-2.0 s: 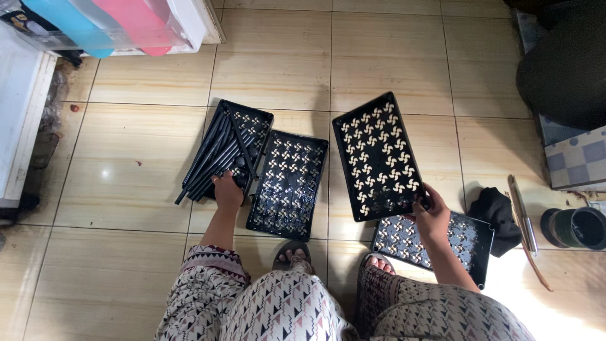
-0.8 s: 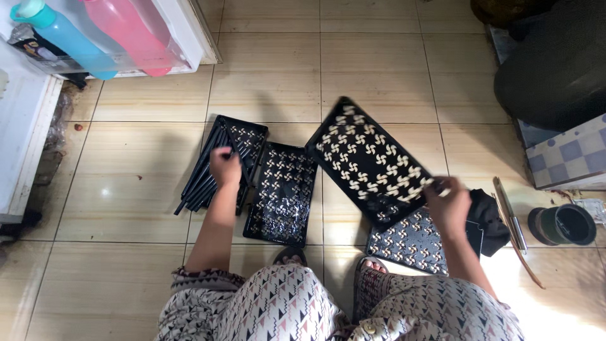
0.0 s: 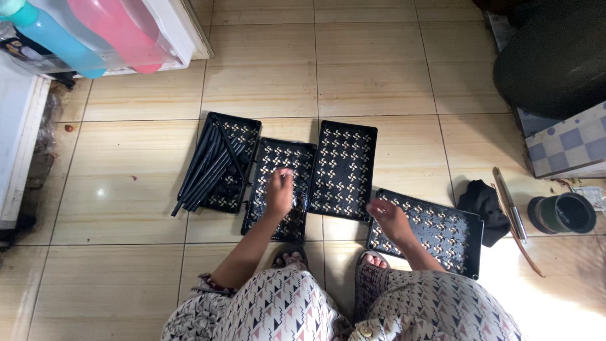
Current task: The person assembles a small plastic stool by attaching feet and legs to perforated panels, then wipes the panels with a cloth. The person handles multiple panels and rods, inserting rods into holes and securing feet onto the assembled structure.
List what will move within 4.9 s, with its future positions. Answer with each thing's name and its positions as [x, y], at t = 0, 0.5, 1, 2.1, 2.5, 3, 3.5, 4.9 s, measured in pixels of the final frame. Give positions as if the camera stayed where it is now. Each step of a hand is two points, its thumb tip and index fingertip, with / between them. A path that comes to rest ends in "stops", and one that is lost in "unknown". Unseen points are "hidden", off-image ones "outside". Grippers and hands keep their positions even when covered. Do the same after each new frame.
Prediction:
black perforated panel: [344, 170] [344, 170] [344, 170] [343, 170] [345, 169] [345, 168] [353, 128] [361, 78]
black caster wheel foot: hidden hidden hidden [234, 180] [234, 181] [286, 168] [342, 135] [296, 89]
left hand: [292, 173]/[289, 175] [357, 176]/[375, 191] [248, 187]/[235, 187] [241, 190]/[244, 180] [241, 196]/[241, 188] [291, 168]/[285, 163] [343, 143]/[340, 125] [308, 81]/[293, 85]
right hand: [367, 208]/[369, 201] [381, 175]/[391, 176] [381, 231]/[387, 219] [354, 232]/[350, 212] [357, 226]/[353, 213] [360, 215]/[358, 213] [369, 153]/[364, 148] [378, 132]/[374, 129]

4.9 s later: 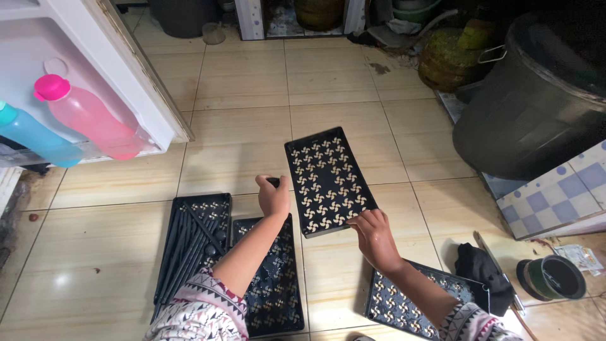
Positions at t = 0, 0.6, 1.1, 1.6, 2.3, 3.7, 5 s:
black perforated panel: [330, 182] [331, 210] [326, 223] [332, 214] [344, 214] [325, 217] [294, 179]
black caster wheel foot: [273, 182] [280, 220] [287, 241] [300, 276] [296, 260] hidden [331, 234]
left hand: [284, 175]/[270, 178] [292, 215]/[277, 215] [300, 241]/[287, 243] [308, 287]/[298, 276] [304, 264]/[294, 256] [329, 253]/[317, 236] [293, 173]/[295, 176]
right hand: [354, 225]/[350, 223] [362, 242]/[359, 240] [365, 261]/[358, 259] [346, 260]/[340, 251] [370, 239]/[361, 234] [349, 230]/[343, 228] [337, 244]/[329, 232]

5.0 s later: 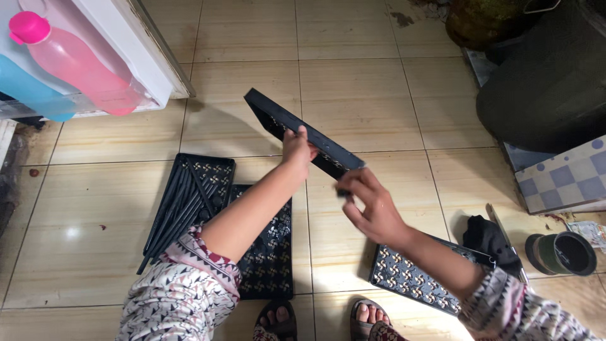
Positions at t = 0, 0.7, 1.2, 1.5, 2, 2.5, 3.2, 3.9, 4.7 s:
black perforated panel: [303, 134] [332, 118] [310, 131] [314, 121] [328, 87] [332, 92] [329, 99] [360, 102] [384, 108]
black caster wheel foot: [343, 191] [355, 162] [363, 144] [363, 138] [362, 145] [365, 161] [362, 172] [314, 186] [326, 188]
left hand: [303, 127]/[305, 130] [345, 145]/[346, 145] [329, 150]/[331, 150] [332, 152]/[332, 142] [324, 143]/[329, 127] [336, 147]/[338, 127] [339, 147]/[337, 142] [313, 163]/[327, 148] [211, 173]/[211, 172]
right hand: [349, 202]/[340, 190] [343, 178]/[346, 149] [354, 145]/[354, 134] [362, 137]/[360, 129] [375, 145]/[364, 134] [363, 177]/[365, 150] [362, 185]/[360, 162] [405, 139]/[441, 105] [407, 151]/[399, 148]

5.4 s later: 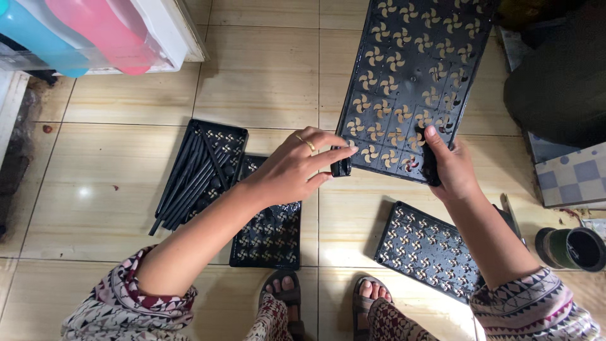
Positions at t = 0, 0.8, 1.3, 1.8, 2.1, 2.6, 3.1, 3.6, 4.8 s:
black perforated panel: [415, 83] [411, 88] [402, 92] [387, 101] [385, 102] [370, 98] [386, 105] [395, 154] [388, 125]
black caster wheel foot: [341, 164] [343, 163] [337, 173] [329, 183] [334, 186] [350, 191] [348, 207] [315, 228] [358, 217]
black caster wheel foot: hidden hidden hidden [262, 137] [345, 138] [355, 149] [383, 146] [451, 81] [407, 119]
left hand: [334, 178]/[356, 149] [218, 131]/[216, 130] [228, 176]/[231, 169] [267, 134]/[265, 136] [338, 133]/[349, 140] [356, 152]/[359, 142] [361, 165]/[362, 163] [333, 205]/[334, 211] [378, 144]/[367, 125]
right hand: [433, 130]/[422, 123] [429, 132]/[420, 130] [421, 139]/[412, 138] [409, 146]/[402, 145] [409, 145]/[401, 147] [383, 168]/[402, 125] [384, 162]/[386, 135] [452, 91]/[443, 86] [402, 134]/[415, 106]

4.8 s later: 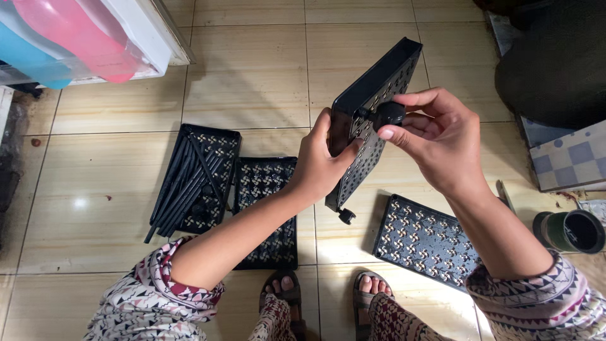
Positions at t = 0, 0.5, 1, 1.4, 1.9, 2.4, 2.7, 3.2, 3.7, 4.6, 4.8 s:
black perforated panel: [371, 121] [367, 118] [373, 94] [370, 120] [381, 92] [370, 93] [371, 96] [361, 113] [364, 119] [342, 174] [337, 178]
black caster wheel foot: [347, 216] [340, 213] [340, 202] [347, 225] [341, 203] [325, 202] [326, 208] [332, 213] [331, 219] [299, 263] [299, 265]
black caster wheel foot: [388, 115] [385, 122] [388, 125] [381, 117] [377, 139] [381, 131] [380, 134] [373, 128] [372, 122] [298, 112] [291, 120]
left hand: [362, 142]/[349, 123] [364, 148]/[350, 131] [367, 147]/[356, 125] [368, 144]/[356, 122] [367, 145]/[357, 119] [362, 140]/[347, 119] [363, 143]/[349, 124] [363, 141]/[351, 121] [360, 141]/[352, 121] [297, 139]/[305, 125] [292, 141]/[299, 129]
right hand: [383, 130]/[396, 102] [381, 140]/[391, 110] [385, 139]/[396, 112] [371, 145]/[389, 93] [387, 130]/[389, 138] [373, 150]/[390, 115] [368, 149]/[379, 116] [379, 135]/[381, 115] [372, 147]/[377, 109] [386, 133]/[380, 129] [378, 138]/[373, 134]

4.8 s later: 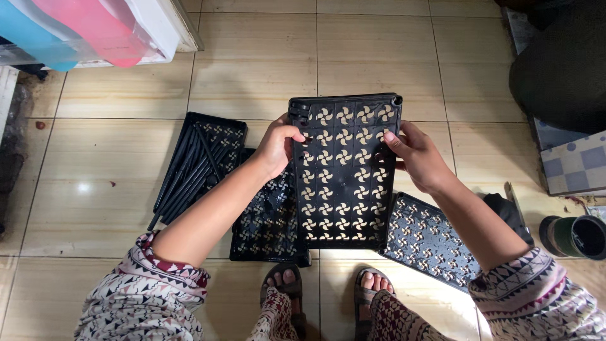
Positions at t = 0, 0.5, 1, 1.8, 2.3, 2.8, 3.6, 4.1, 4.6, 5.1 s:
black perforated panel: [345, 172] [326, 172] [251, 187] [83, 269] [76, 280] [90, 260] [89, 248] [33, 229] [19, 230] [1, 235]
black perforated panel: [267, 214] [267, 214] [267, 214] [267, 214] [267, 214] [267, 214] [242, 211] [239, 197] [178, 286] [183, 286]
bunch of black rods: [187, 173] [187, 173] [187, 173] [187, 173] [112, 200] [103, 204] [94, 188] stops
black caster wheel foot: [303, 259] [289, 264] [237, 294] outside outside outside [165, 329] [151, 304] [148, 305] hidden
black caster wheel foot: [299, 112] [277, 112] [185, 135] outside outside outside outside outside outside outside
left hand: [300, 134]/[307, 121] [279, 127]/[282, 117] [204, 149]/[197, 136] outside outside outside outside outside outside outside
right hand: [388, 132]/[382, 128] [363, 126]/[357, 125] [278, 133]/[275, 133] [216, 187]/[212, 181] [221, 183]/[209, 177] [219, 185]/[214, 174] [258, 268]/[264, 252] [267, 270]/[269, 268] [240, 302]/[240, 296] [226, 236]/[213, 235]

